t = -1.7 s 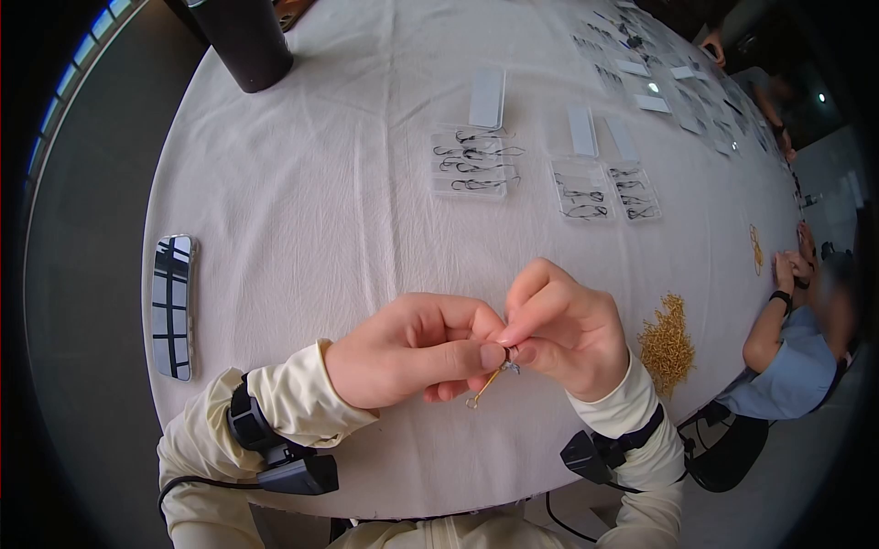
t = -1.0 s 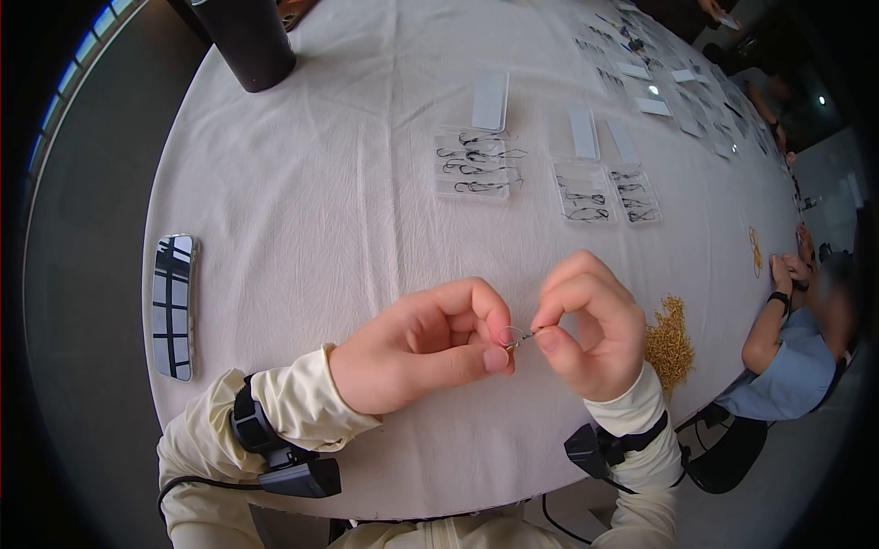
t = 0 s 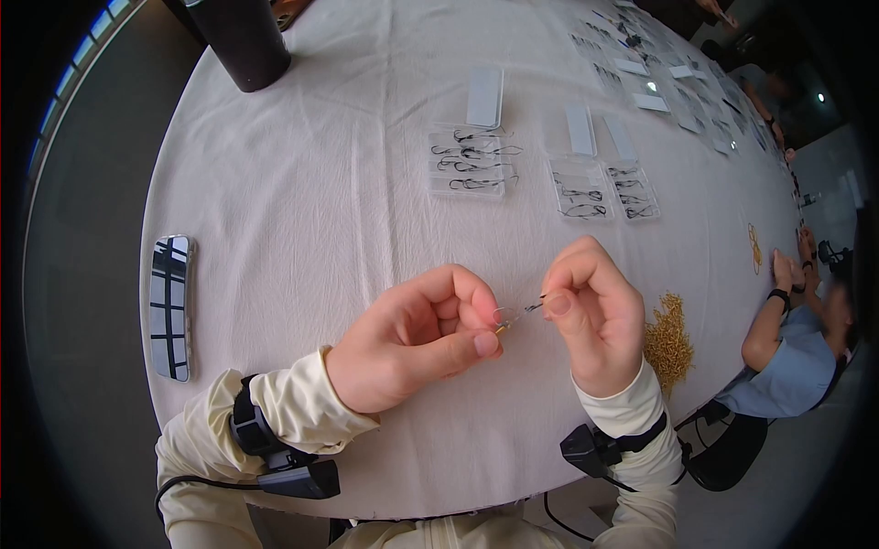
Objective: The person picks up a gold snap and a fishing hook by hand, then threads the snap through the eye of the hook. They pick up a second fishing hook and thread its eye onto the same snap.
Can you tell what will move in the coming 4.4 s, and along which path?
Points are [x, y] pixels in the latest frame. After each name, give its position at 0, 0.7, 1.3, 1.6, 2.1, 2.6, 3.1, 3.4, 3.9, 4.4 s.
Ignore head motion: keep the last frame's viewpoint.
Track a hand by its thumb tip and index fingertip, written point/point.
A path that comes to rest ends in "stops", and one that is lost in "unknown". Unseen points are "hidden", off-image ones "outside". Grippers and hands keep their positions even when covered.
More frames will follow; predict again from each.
gold snap: [499, 331] [490, 315] [492, 315] [501, 325] [491, 314] [477, 287] [479, 300] stops
dark fishing hook with cord loop: [538, 303] [538, 299] [561, 283] [567, 281] [564, 279] [551, 284] [499, 320] stops
dark fishing hook with cord loop: hidden hidden hidden hidden hidden hidden hidden hidden [577, 207] [572, 294]
left hand: [492, 339]/[496, 314] [481, 325]/[477, 302] [485, 324]/[491, 302] [487, 332]/[504, 311] [468, 325]/[479, 316] [478, 309]/[470, 307] [453, 306]/[459, 301] [460, 310]/[466, 305] [458, 304]/[461, 302] [461, 312]/[466, 307]
right hand: [541, 295]/[550, 298] [543, 290]/[552, 293] [576, 272]/[579, 279] [582, 268]/[583, 277] [576, 267]/[578, 278] [561, 275]/[565, 284] [513, 318]/[526, 317] [534, 324]/[548, 323] [593, 219]/[598, 211] [585, 285]/[596, 281]

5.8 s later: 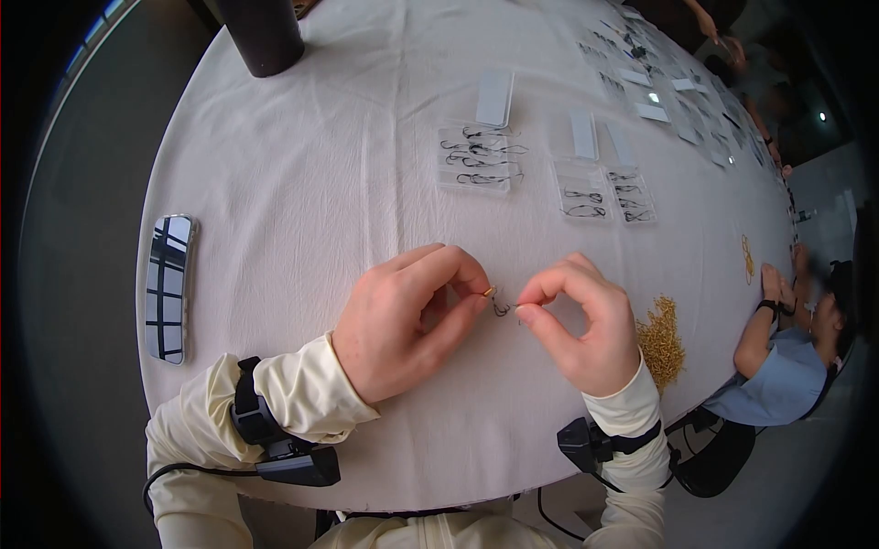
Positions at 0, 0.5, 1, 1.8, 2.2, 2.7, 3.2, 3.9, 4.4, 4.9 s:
dark fishing hook with cord loop: [499, 310] [501, 307] [504, 305] [513, 320] [518, 328] [499, 316] hidden hidden hidden hidden
left hand: [470, 301]/[471, 292] [472, 299]/[473, 291] [474, 302]/[482, 291] [501, 305]/[491, 300] [495, 308]/[489, 300] [486, 310]/[478, 306] [483, 314]/[478, 307] [492, 314]/[478, 311] stops
right hand: [526, 309]/[533, 305] [525, 308]/[530, 304] [525, 303]/[529, 298] [518, 302]/[525, 296] [516, 310]/[515, 298] [523, 303]/[511, 302] [521, 307]/[523, 294] [511, 302]/[518, 295] [514, 295]/[521, 294] [510, 304]/[517, 300]

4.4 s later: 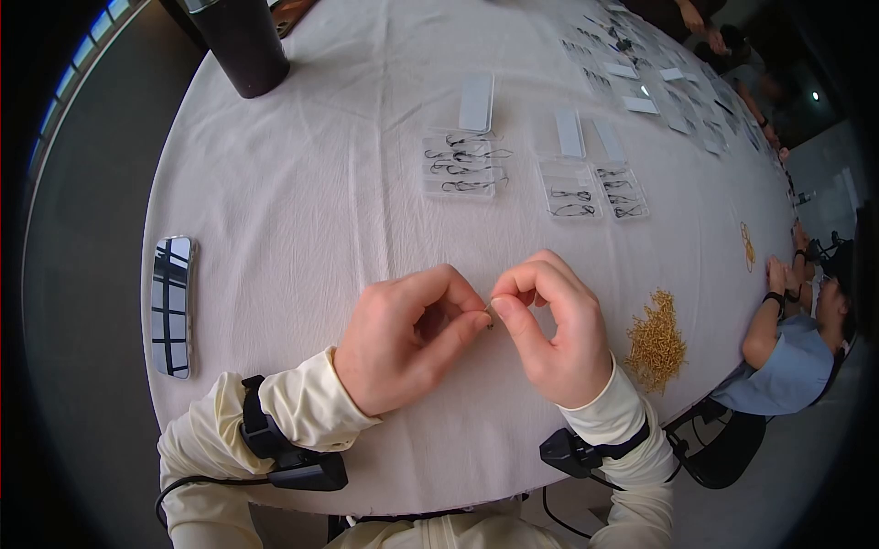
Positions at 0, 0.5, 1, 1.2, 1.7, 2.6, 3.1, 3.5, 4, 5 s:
left hand: [479, 321]/[464, 320] [476, 316]/[460, 318] [477, 321]/[467, 319] [478, 323]/[467, 321] [474, 322]/[463, 323] [470, 324]/[463, 323] [470, 325]/[469, 321] [473, 303]/[470, 299] [467, 293]/[467, 291] [464, 311]/[460, 301]
right hand: [500, 300]/[507, 299] [497, 309]/[503, 304] [496, 312]/[498, 306] [500, 313]/[505, 308] [500, 316]/[506, 311] [507, 315]/[515, 304] [502, 308]/[508, 305] [525, 286]/[511, 286] [497, 303]/[474, 306] [507, 292]/[509, 296]

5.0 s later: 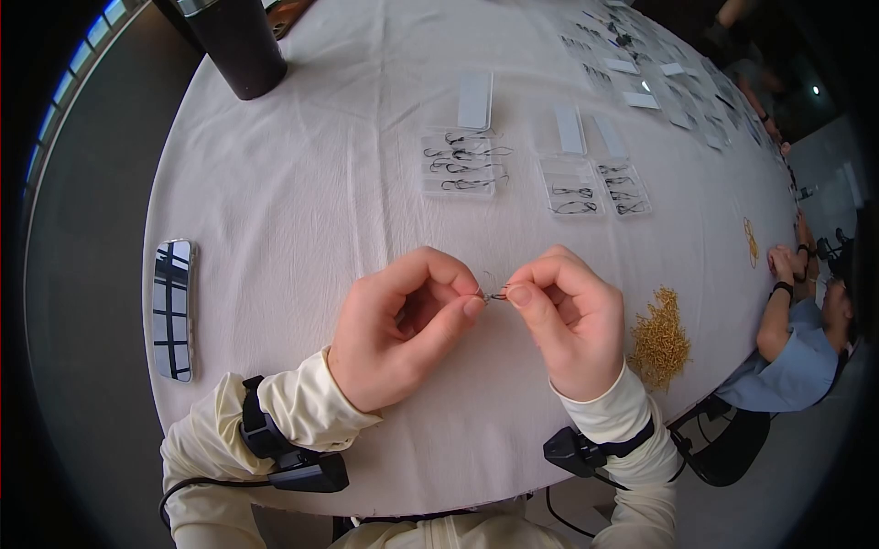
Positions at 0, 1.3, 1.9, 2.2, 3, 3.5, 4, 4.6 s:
dark fishing hook with cord loop: [492, 296] [494, 314] [495, 317] [490, 310] [492, 320] hidden hidden hidden
dark fishing hook with cord loop: [501, 294] [501, 310] [504, 311] [505, 302] [502, 306] [509, 306] hidden hidden
left hand: [465, 310]/[461, 300] [464, 321]/[464, 311] [467, 328]/[467, 322] [472, 321]/[467, 317] [474, 321]/[467, 320] [473, 320]/[468, 316] [472, 326]/[469, 324] [478, 323]/[467, 326]
right hand: [509, 290]/[510, 294] [501, 304]/[510, 294] [514, 310]/[520, 303] [508, 305]/[515, 302] [504, 310]/[503, 306] [514, 314]/[518, 308] [494, 318]/[498, 300] [497, 311]/[506, 306]

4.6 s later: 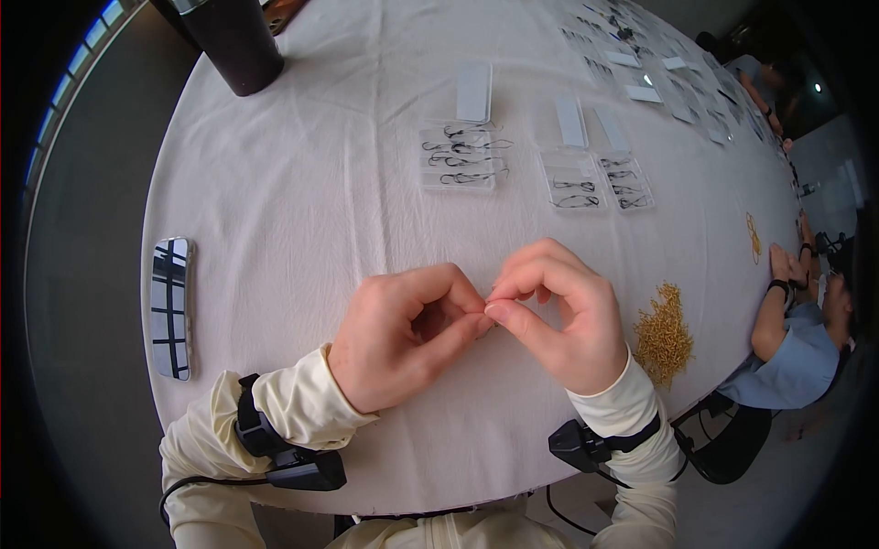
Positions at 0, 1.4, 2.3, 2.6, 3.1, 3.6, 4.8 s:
dark fishing hook with cord loop: hidden [480, 296] [483, 291] [483, 296] [493, 292] [500, 297] [490, 298]
dark fishing hook with cord loop: hidden [485, 290] [487, 287] [489, 292] [497, 289] [504, 293] [496, 299]
left hand: [477, 320]/[467, 323] [463, 286]/[467, 286] [464, 280]/[464, 279] [463, 281]/[463, 280] [471, 288]/[470, 286] [478, 296]/[475, 290] [462, 289]/[465, 289]
right hand: [497, 308]/[507, 302] [507, 284]/[479, 305] [509, 291]/[504, 302] [506, 294]/[484, 293] [508, 291]/[491, 296] [515, 286]/[503, 299] [517, 302]/[521, 295]

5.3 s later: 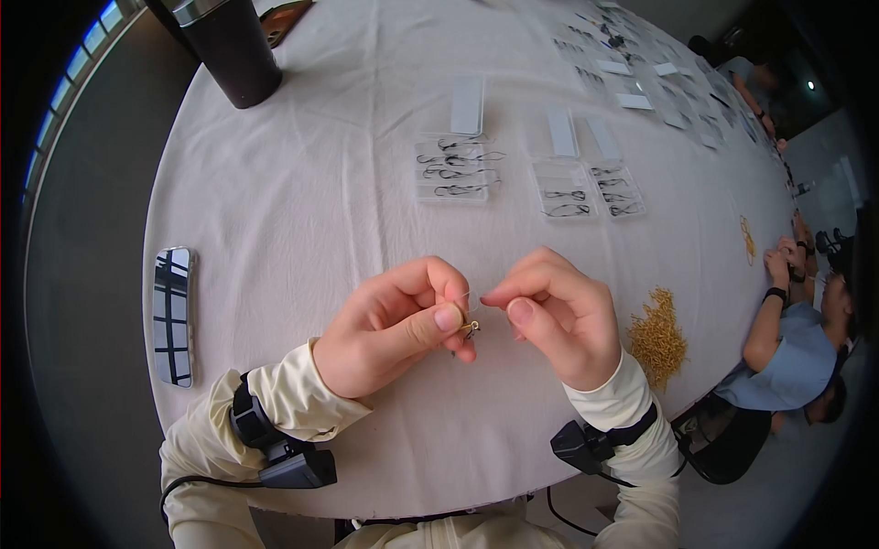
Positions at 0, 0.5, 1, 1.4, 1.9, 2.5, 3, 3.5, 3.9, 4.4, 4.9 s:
gold snap: [470, 325] [474, 321] [482, 327] [478, 325] [479, 330] [476, 329] [460, 316] [456, 314] [465, 316] stops
dark fishing hook with cord loop: [468, 335] [475, 328] [479, 331] [478, 333] [475, 341] [480, 349] [468, 322] [467, 324] [477, 329] [485, 327] [475, 323]
dark fishing hook with cord loop: [471, 331] [481, 328] [486, 320] [484, 327] [483, 334] [486, 342] [472, 320] [470, 327] [480, 325] [489, 326] [481, 322]
left hand: [454, 308]/[457, 308] [456, 307]/[460, 304] [464, 314]/[467, 311] [465, 313]/[466, 312] [463, 318]/[466, 314] [466, 323]/[458, 320] [447, 296]/[447, 299] [434, 293]/[449, 296] [443, 294]/[457, 298] [456, 307]/[455, 305] [454, 302]/[450, 298]
right hand: [510, 310]/[499, 306] [488, 336]/[483, 322] [493, 327]/[491, 319] [489, 338]/[490, 330] [481, 345]/[493, 334] [493, 341]/[504, 332] [504, 320]/[496, 308] [484, 340]/[485, 316] [492, 327]/[498, 321] [499, 323]/[508, 320] [492, 325]/[499, 322]

